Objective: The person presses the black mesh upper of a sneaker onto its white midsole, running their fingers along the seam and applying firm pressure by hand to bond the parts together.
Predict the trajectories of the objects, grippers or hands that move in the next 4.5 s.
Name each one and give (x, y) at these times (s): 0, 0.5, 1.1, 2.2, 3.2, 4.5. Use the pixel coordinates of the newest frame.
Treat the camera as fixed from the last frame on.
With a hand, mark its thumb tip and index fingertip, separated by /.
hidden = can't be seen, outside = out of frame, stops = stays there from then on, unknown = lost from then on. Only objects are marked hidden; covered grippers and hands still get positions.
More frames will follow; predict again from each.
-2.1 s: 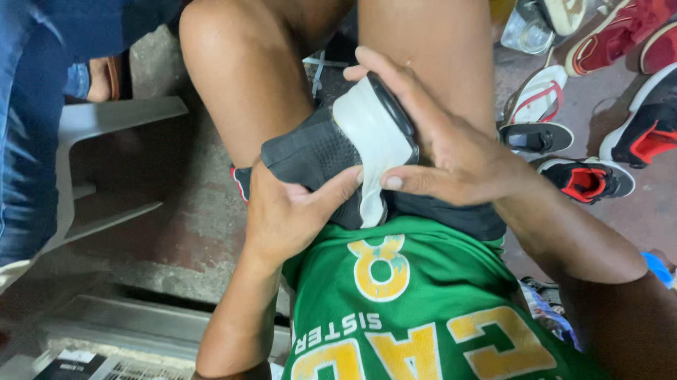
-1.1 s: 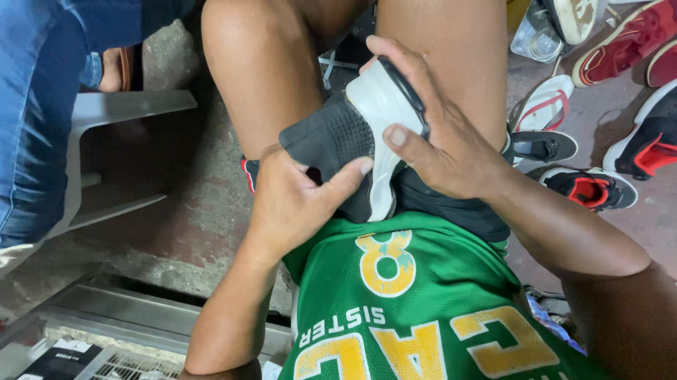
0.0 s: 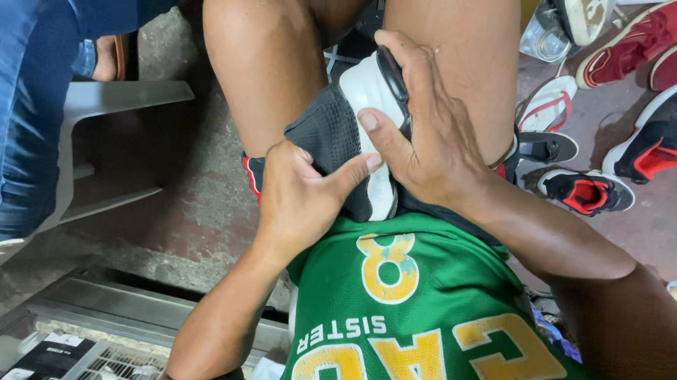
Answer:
black mesh sneaker with white midsole: (351, 132) (319, 114) (326, 116) (324, 123) (308, 121) (308, 120)
left hand: (374, 158)/(362, 139) (325, 149)/(322, 134) (328, 144)/(323, 115) (348, 152)/(331, 119) (322, 150)/(312, 119) (322, 164)/(288, 189)
right hand: (364, 116)/(392, 36) (348, 170)/(373, 60) (360, 147)/(399, 55) (358, 153)/(376, 58) (356, 156)/(356, 83) (334, 188)/(368, 112)

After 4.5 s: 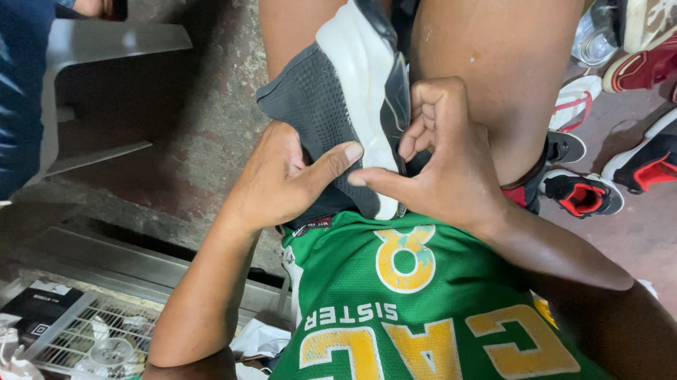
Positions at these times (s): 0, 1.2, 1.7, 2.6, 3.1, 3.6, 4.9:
black mesh sneaker with white midsole: (347, 103) (351, 109) (342, 114) (371, 118) (346, 115) (346, 116) (352, 103)
left hand: (356, 154)/(313, 175) (359, 157)/(377, 128) (367, 172)/(360, 142) (375, 114)/(376, 108) (345, 101)/(358, 92) (327, 96)/(351, 90) (348, 102)/(362, 94)
right hand: (362, 180)/(415, 104) (380, 157)/(415, 91) (381, 144)/(405, 91) (393, 118)/(413, 28) (379, 111)/(392, 16) (376, 101)/(398, 64) (384, 115)/(412, 2)

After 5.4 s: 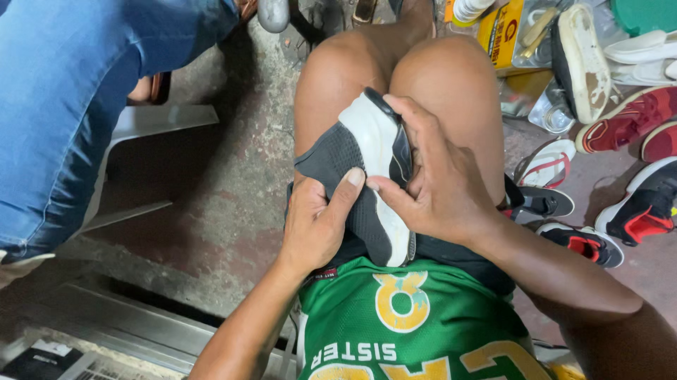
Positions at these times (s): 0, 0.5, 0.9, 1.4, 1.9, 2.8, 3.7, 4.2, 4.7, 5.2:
black mesh sneaker with white midsole: (366, 171) (363, 168) (410, 174) (399, 134) (370, 139) (342, 180) (340, 173) (340, 172) (353, 165) (371, 175)
left hand: (356, 171)/(368, 165) (337, 160)/(362, 158) (409, 235)/(411, 194) (417, 194)/(417, 175) (408, 199)/(415, 194) (377, 220)/(389, 203) (396, 223)/(399, 215) (403, 239)/(420, 203) (394, 224)/(428, 198) (383, 217)/(414, 194)
right hand: (376, 185)/(401, 96) (371, 175)/(400, 89) (521, 183)/(436, 101) (474, 176)/(449, 102) (420, 218)/(450, 124) (413, 204)/(412, 151) (426, 182)/(417, 147) (422, 191)/(416, 153) (435, 190)/(418, 148) (458, 176)/(452, 137)

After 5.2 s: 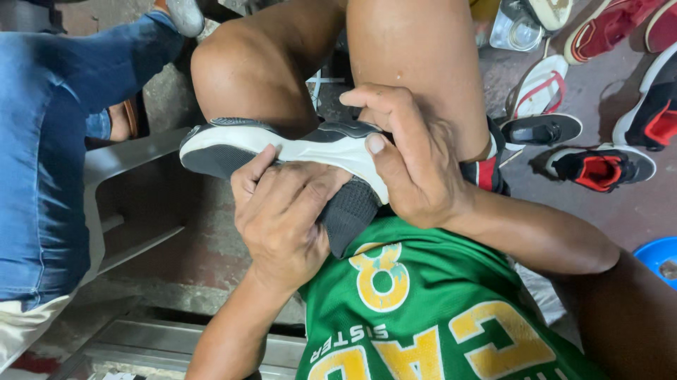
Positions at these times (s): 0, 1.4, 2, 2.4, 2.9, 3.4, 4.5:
black mesh sneaker with white midsole: (288, 160) (276, 174) (284, 181) (296, 176) (280, 177) (274, 172) (287, 162)
left hand: (322, 198)/(340, 166) (324, 208)/(319, 192) (327, 232)/(312, 197) (355, 228)/(342, 201) (354, 208)/(346, 207) (352, 213)/(351, 186) (340, 218)/(345, 173)
right hand: (377, 134)/(360, 94) (370, 165)/(357, 125) (337, 213)/(341, 142) (370, 202)/(347, 134) (371, 198)/(331, 150) (366, 182)/(332, 150) (368, 179)/(342, 148)

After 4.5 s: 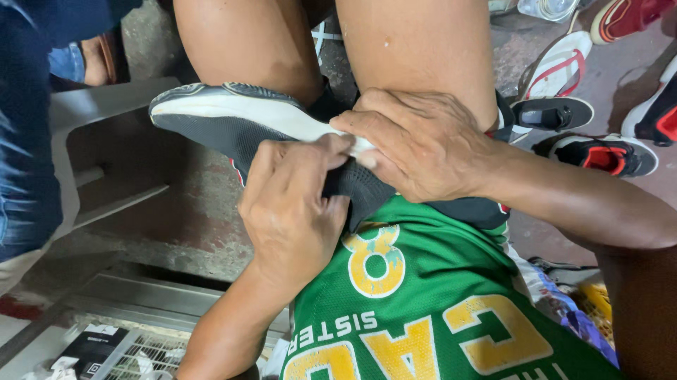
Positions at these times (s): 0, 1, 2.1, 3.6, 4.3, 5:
black mesh sneaker with white midsole: (277, 133) (305, 121) (309, 130) (318, 128) stops
left hand: (332, 198)/(341, 150) (313, 171)/(290, 137) (320, 154)/(310, 139) (327, 161)/(320, 131) (344, 146)/(314, 145) (318, 162)/(322, 145)
right hand: (365, 157)/(339, 121) (347, 190)/(338, 138) (353, 171)/(353, 84) (351, 174)/(360, 76) (364, 149)/(366, 70) (349, 159)/(354, 71)

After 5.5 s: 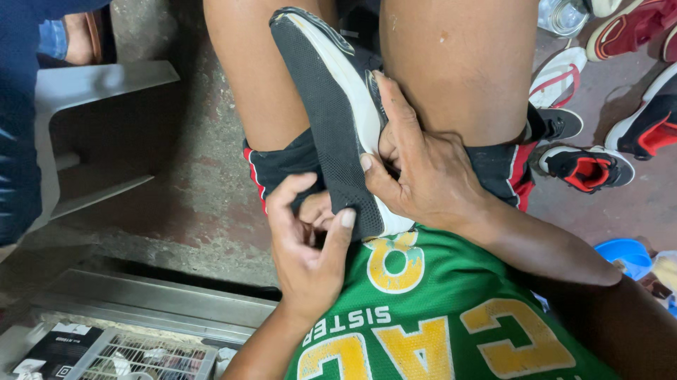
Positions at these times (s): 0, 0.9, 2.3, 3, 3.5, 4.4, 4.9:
black mesh sneaker with white midsole: (341, 125) (340, 135) (342, 121) (353, 85) (365, 114) (372, 96) (392, 90)
left hand: (351, 215)/(313, 179) (355, 223)/(341, 206) (333, 164)/(347, 136) (367, 139)/(373, 143) (366, 89)/(376, 117) (367, 138)/(378, 111) (404, 114)/(397, 83)
right hand: (368, 162)/(389, 73) (370, 163)/(388, 75) (363, 141)/(384, 56) (413, 110)/(376, 112) (408, 95)/(355, 125) (423, 91)/(360, 109) (436, 142)/(500, 51)

